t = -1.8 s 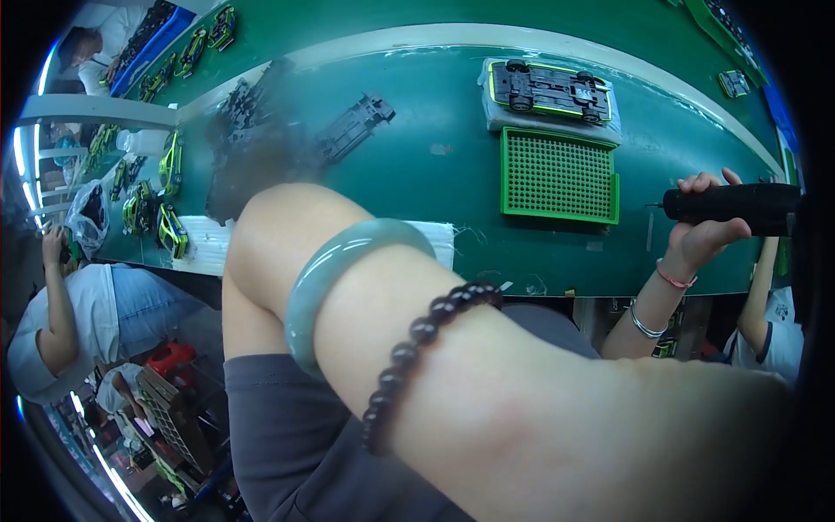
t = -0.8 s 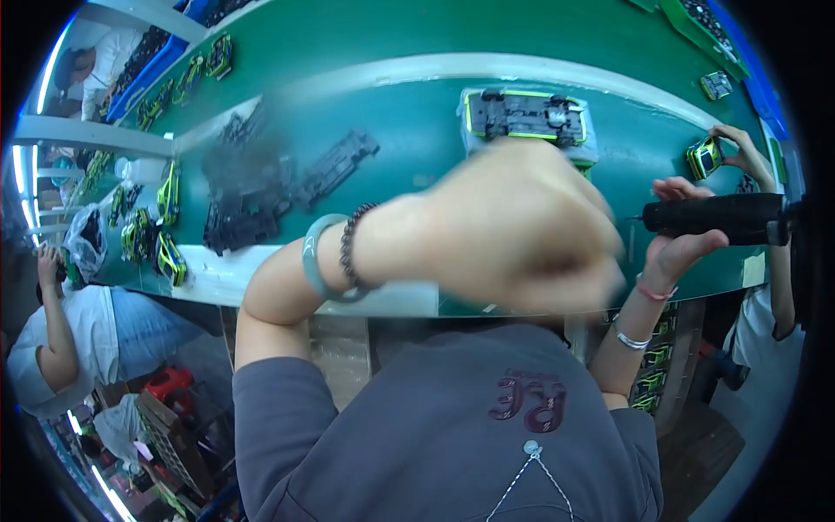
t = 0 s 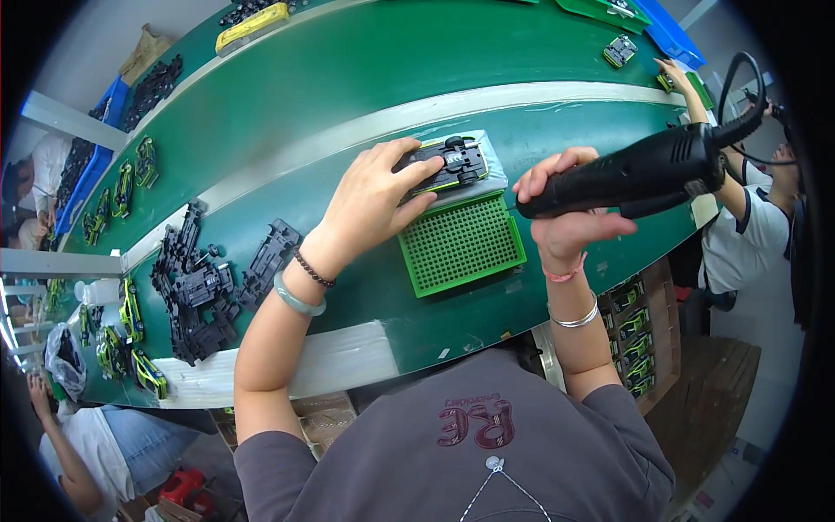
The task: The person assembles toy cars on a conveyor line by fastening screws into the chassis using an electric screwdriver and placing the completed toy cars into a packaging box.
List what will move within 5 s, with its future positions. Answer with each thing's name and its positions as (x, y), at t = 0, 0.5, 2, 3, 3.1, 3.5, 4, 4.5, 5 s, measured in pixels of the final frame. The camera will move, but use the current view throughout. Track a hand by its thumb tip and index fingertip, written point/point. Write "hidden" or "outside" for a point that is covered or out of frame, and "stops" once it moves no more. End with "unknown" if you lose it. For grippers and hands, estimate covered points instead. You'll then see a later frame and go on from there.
black electric screwdriver: (624, 177) (610, 163) (574, 74) (616, 162) (607, 168) (603, 165) (593, 148) (532, 75) (437, 61)
left hand: (427, 196)/(439, 162) (426, 196)/(439, 163) (429, 196)/(442, 162) (429, 195)/(438, 164) (431, 195)/(441, 163) (429, 196)/(438, 164) (427, 200)/(437, 160) (379, 211)/(369, 163) (383, 209)/(374, 161)
right hand: (643, 242)/(562, 159) (629, 218)/(550, 157) (590, 119)/(504, 88) (636, 231)/(544, 148) (627, 233)/(543, 158) (620, 223)/(539, 161) (612, 209)/(531, 155) (615, 170)/(428, 86) (484, 119)/(378, 99)

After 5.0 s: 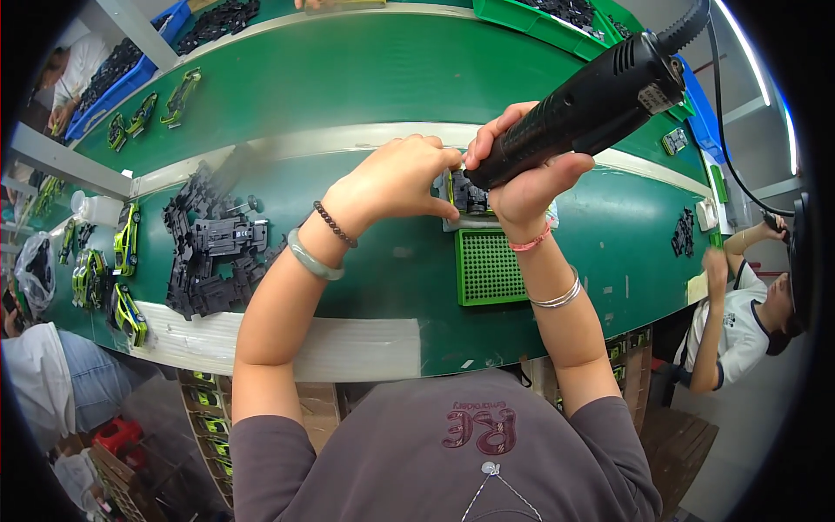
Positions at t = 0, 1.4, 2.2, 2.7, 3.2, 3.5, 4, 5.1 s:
black electric screwdriver: (577, 115) (582, 119) (539, 111) (662, 204) (667, 280) (669, 281) (675, 293) (664, 312)
lime-green and black toy car: (485, 194) (482, 195) (483, 194) (487, 168) (282, 84) (353, 83) (484, 69) (503, 84)
left hand: (448, 215)/(452, 169) (451, 221)/(461, 168) (461, 220)/(458, 174) (455, 179)/(464, 130) (297, 89)/(297, 67) (391, 68)/(383, 48) (493, 74)/(494, 53) (528, 74)/(528, 54)
right hand: (606, 176)/(502, 119) (605, 184)/(505, 123) (552, 158)/(483, 123) (660, 261)/(602, 174) (715, 303)/(691, 240) (733, 288)/(710, 269) (714, 300)/(691, 273) (730, 330)/(704, 312)

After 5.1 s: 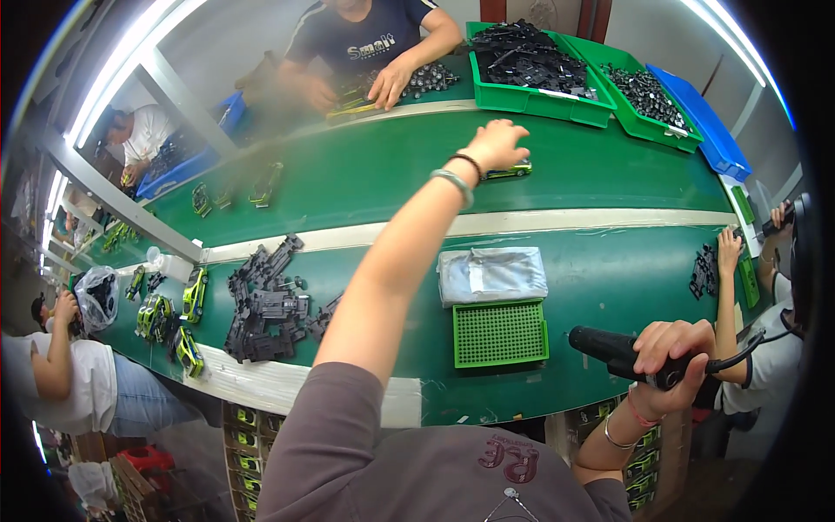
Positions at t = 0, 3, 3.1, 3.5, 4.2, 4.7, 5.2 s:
black electric screwdriver: (626, 355) (639, 311) (640, 312) (606, 330) (571, 347) stops
lime-green and black toy car: (504, 168) outside outside (253, 403) (343, 354) (411, 348) (439, 372)
left hand: (523, 154)/(522, 134) outside outside (233, 425)/(255, 389) (305, 372)/(358, 340) (370, 346)/(431, 340) (398, 365)/(462, 368)
right hand: (708, 359)/(678, 348) (738, 285)/(696, 300) (736, 286)/(693, 301) (585, 392)/(589, 348) (580, 406)/(596, 362) (555, 493)/(551, 485) (501, 468)/(512, 392)

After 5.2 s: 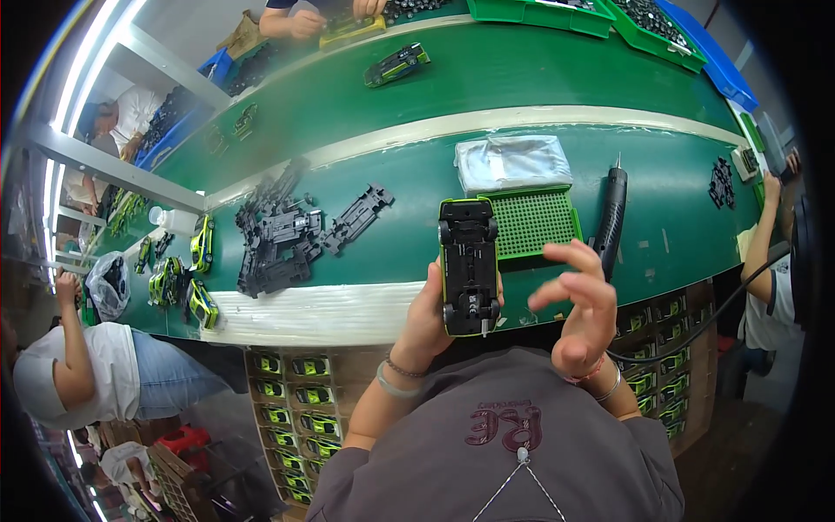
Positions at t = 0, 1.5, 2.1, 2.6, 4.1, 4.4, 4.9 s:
lime-green and black toy car: (468, 266) (418, 258) (413, 271) (366, 267) (404, 270) (409, 274) (386, 273)
left hand: (423, 260)/(492, 261) (383, 254)/(449, 242) (386, 265)/(448, 257) (347, 259)/(398, 244) (377, 265)/(431, 252) (382, 266)/(438, 254) (362, 268)/(412, 252)
right hand: (557, 361)/(556, 267) (514, 401)/(481, 314) (473, 333)/(453, 223) (431, 315)/(408, 207) (458, 298)/(448, 190) (477, 310)/(467, 186) (541, 381)/(459, 285)

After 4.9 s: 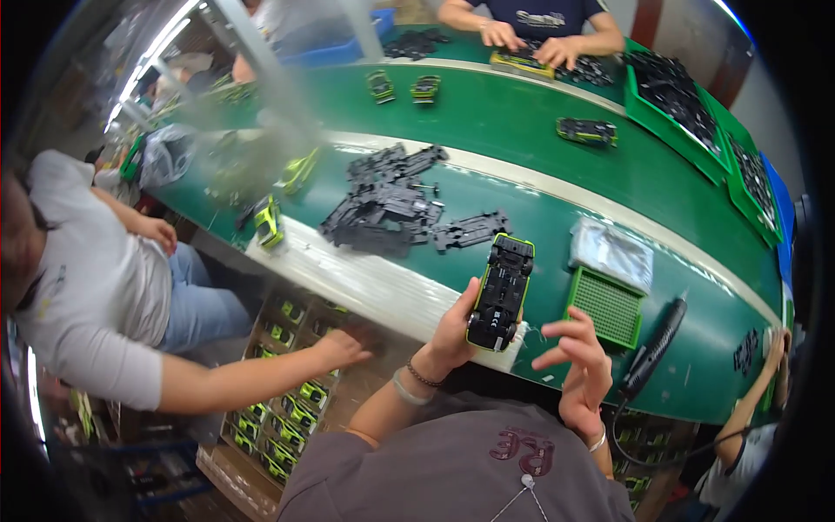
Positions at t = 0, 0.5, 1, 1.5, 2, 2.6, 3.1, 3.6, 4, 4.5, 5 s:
black electric screwdriver: (655, 347) (655, 347) (655, 347) (655, 347) (658, 353) (727, 303) (724, 271) (724, 270) (726, 268) (739, 289) (711, 300)
lime-green and black toy car: (501, 292) (288, 193) (315, 192) hidden hidden hidden hidden hidden hidden hidden hidden
lime-green and black toy car: hidden hidden hidden hidden hidden (539, 114) (536, 108) (618, 254) stops
left hand: (466, 275)/(514, 285) (305, 203)/(285, 179) (407, 163)/(397, 141) (585, 312)/(612, 294) (649, 414)/(657, 392) (527, 121)/(525, 101) (532, 125)/(531, 103) (598, 266)/(617, 246) stops
right hand: (591, 433)/(563, 332) (519, 369)/(519, 364) (513, 370)/(515, 364) (584, 403)/(580, 409) (613, 422)/(618, 436) (789, 300)/(778, 287) (744, 239)/(761, 252) (716, 254)/(725, 257) (721, 266)/(715, 261) (741, 312)/(712, 260) (711, 343)/(680, 277)

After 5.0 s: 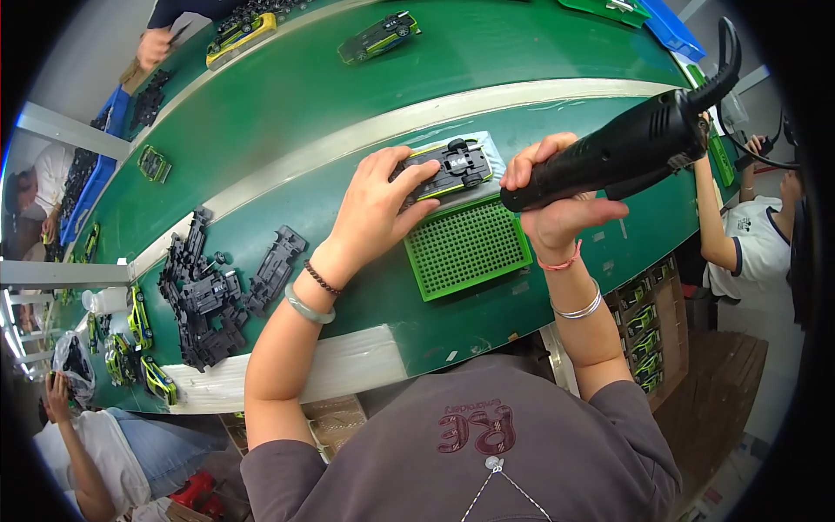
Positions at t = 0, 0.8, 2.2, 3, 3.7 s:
black electric screwdriver: (605, 154) (578, 138) hidden (613, 136) (576, 74)
right hand: (636, 224)/(541, 151) (599, 207)/(514, 148) unknown

